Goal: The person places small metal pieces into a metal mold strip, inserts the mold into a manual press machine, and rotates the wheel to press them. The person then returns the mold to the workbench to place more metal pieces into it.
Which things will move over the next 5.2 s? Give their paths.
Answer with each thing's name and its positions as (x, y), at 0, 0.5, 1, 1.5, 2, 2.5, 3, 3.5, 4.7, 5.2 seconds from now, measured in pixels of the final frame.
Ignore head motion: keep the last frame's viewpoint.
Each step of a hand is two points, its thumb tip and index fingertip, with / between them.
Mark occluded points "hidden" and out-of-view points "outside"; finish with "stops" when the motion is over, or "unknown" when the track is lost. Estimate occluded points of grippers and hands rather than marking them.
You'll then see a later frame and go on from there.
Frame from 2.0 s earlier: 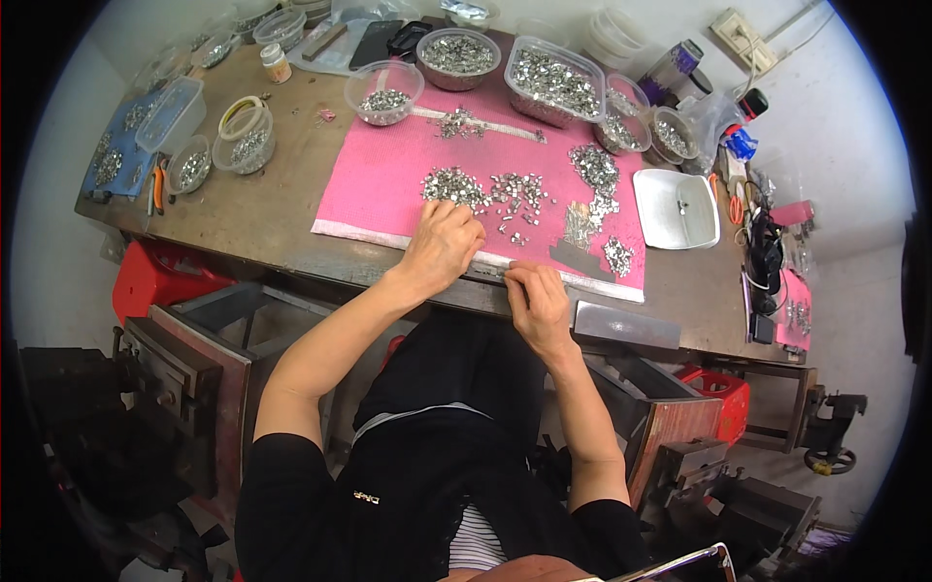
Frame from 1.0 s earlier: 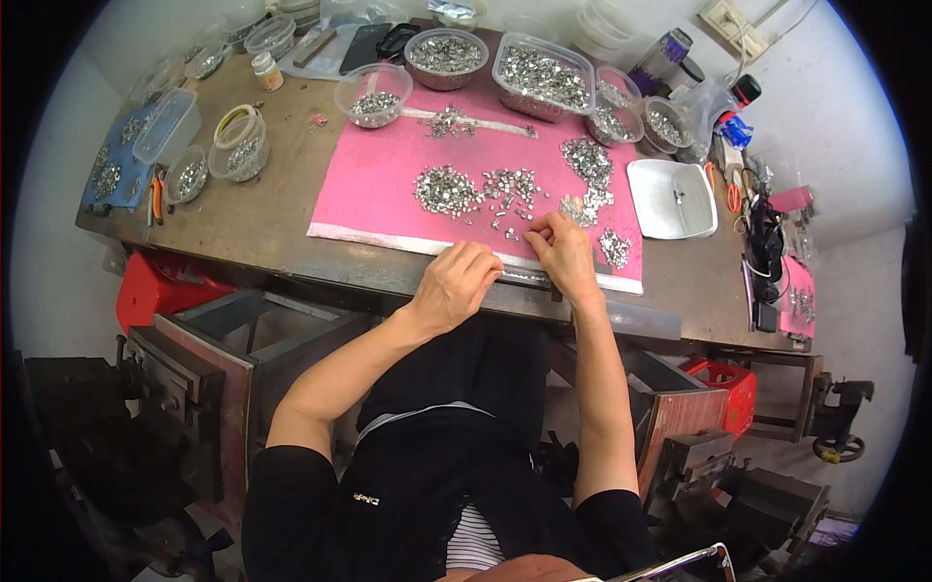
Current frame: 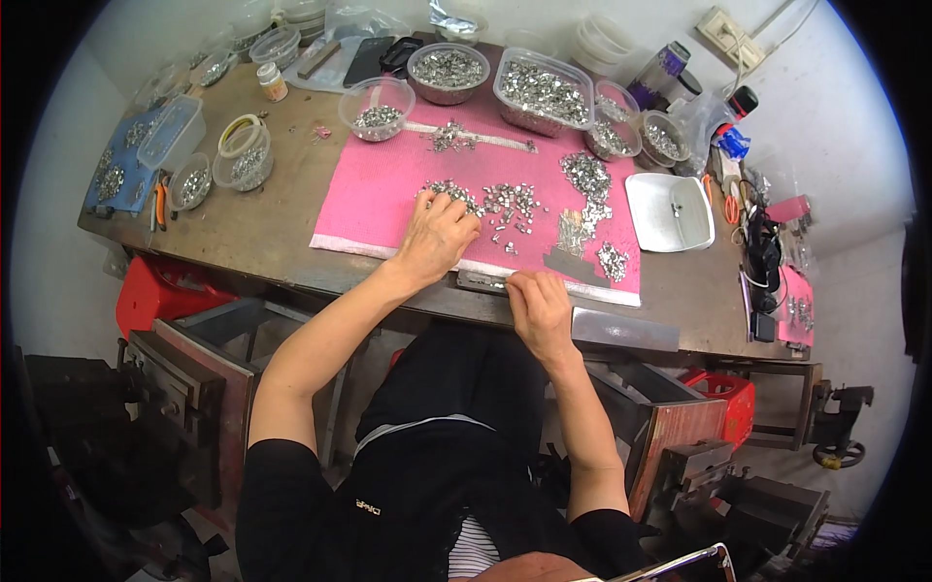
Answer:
metal mold strip: (495, 284) (503, 284) (516, 289) (523, 287) (523, 286) (522, 289) (518, 288) (499, 284) (513, 288) (524, 290)
left hand: (475, 233)/(474, 229) (497, 269)/(493, 266) (507, 283)/(504, 278) (509, 286)/(507, 281) (509, 286)/(507, 281) (506, 284)/(507, 278) (501, 289)/(508, 279) (493, 240)/(492, 235) (499, 259)/(498, 255) (517, 284)/(515, 280)
right hand: (512, 286)/(515, 280) (519, 282)/(522, 272) (514, 253)/(523, 250) (522, 256)/(529, 253) (535, 273)/(541, 270) (537, 274)/(542, 272) (529, 283)/(534, 279) (518, 287)/(522, 283) (530, 251)/(531, 243) (536, 279)/(541, 274)

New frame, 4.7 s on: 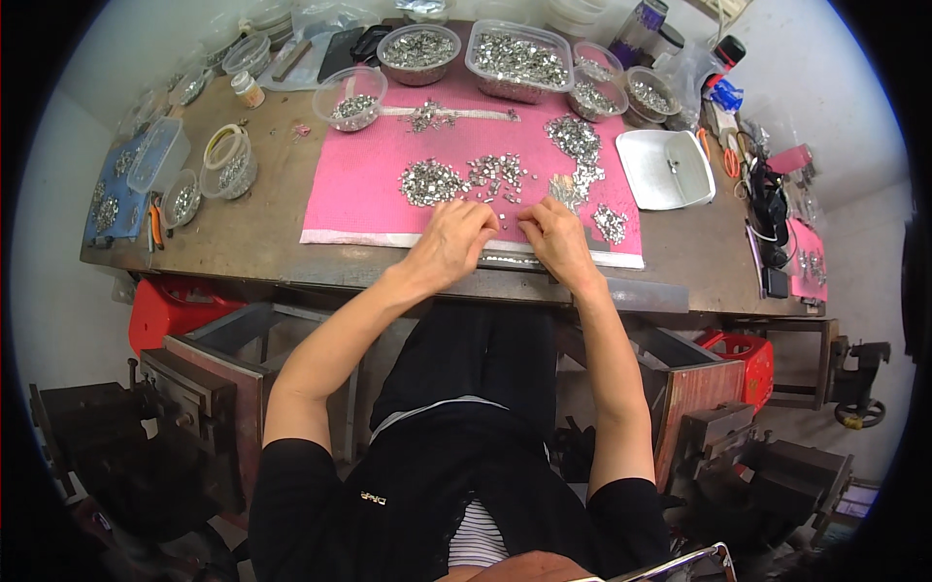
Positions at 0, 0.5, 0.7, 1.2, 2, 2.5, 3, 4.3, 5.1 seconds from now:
metal mold strip: (508, 262) (520, 262) (519, 262) (517, 262) (526, 261) (523, 261) (512, 259) (708, 440) (713, 444)
large dark press handwheel: hidden hidden hidden hidden hidden hidden (727, 565) (727, 565) outside
left hand: (490, 233)/(489, 229) (511, 257)/(509, 253) (512, 257)/(508, 252) (511, 261)/(508, 255) (507, 261)/(508, 254) (505, 268)/(511, 257) (491, 276)/(494, 237) (724, 423)/(735, 421) (674, 465)/(716, 432)
right hand: (523, 222)/(524, 214) (531, 250)/(536, 244) (526, 258)/(529, 253) (524, 262)/(526, 256) (562, 261)/(561, 253) (561, 261)/(560, 254) (549, 274)/(558, 247) (678, 438)/(688, 460) outside

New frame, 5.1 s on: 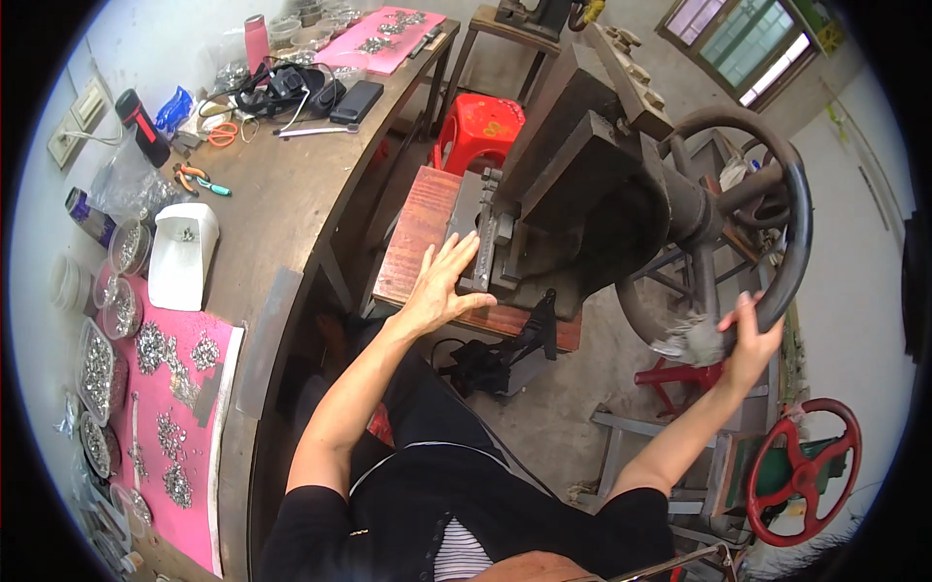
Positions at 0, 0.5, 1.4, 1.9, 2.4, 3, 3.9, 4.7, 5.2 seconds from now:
metal mold strip: (486, 244) (493, 224) (486, 232) (486, 227) (500, 233) (302, 339) (233, 444) (231, 437) (229, 459)
left hand: (489, 305)/(472, 238) (505, 281)/(489, 216) (499, 279)/(484, 215) (481, 215)/(495, 180) (485, 244)/(484, 224) (299, 358)/(278, 347) (239, 455)/(222, 454) (236, 459)/(217, 456) (230, 523)/(234, 513)
right hand: (742, 290)/(750, 290) (795, 194)/(790, 201) (734, 300)/(764, 296) (812, 198)/(838, 189) (823, 213)/(832, 204) outside/(609, 571) (211, 498)/(213, 488) (245, 418)/(218, 401) (243, 424)/(221, 406)

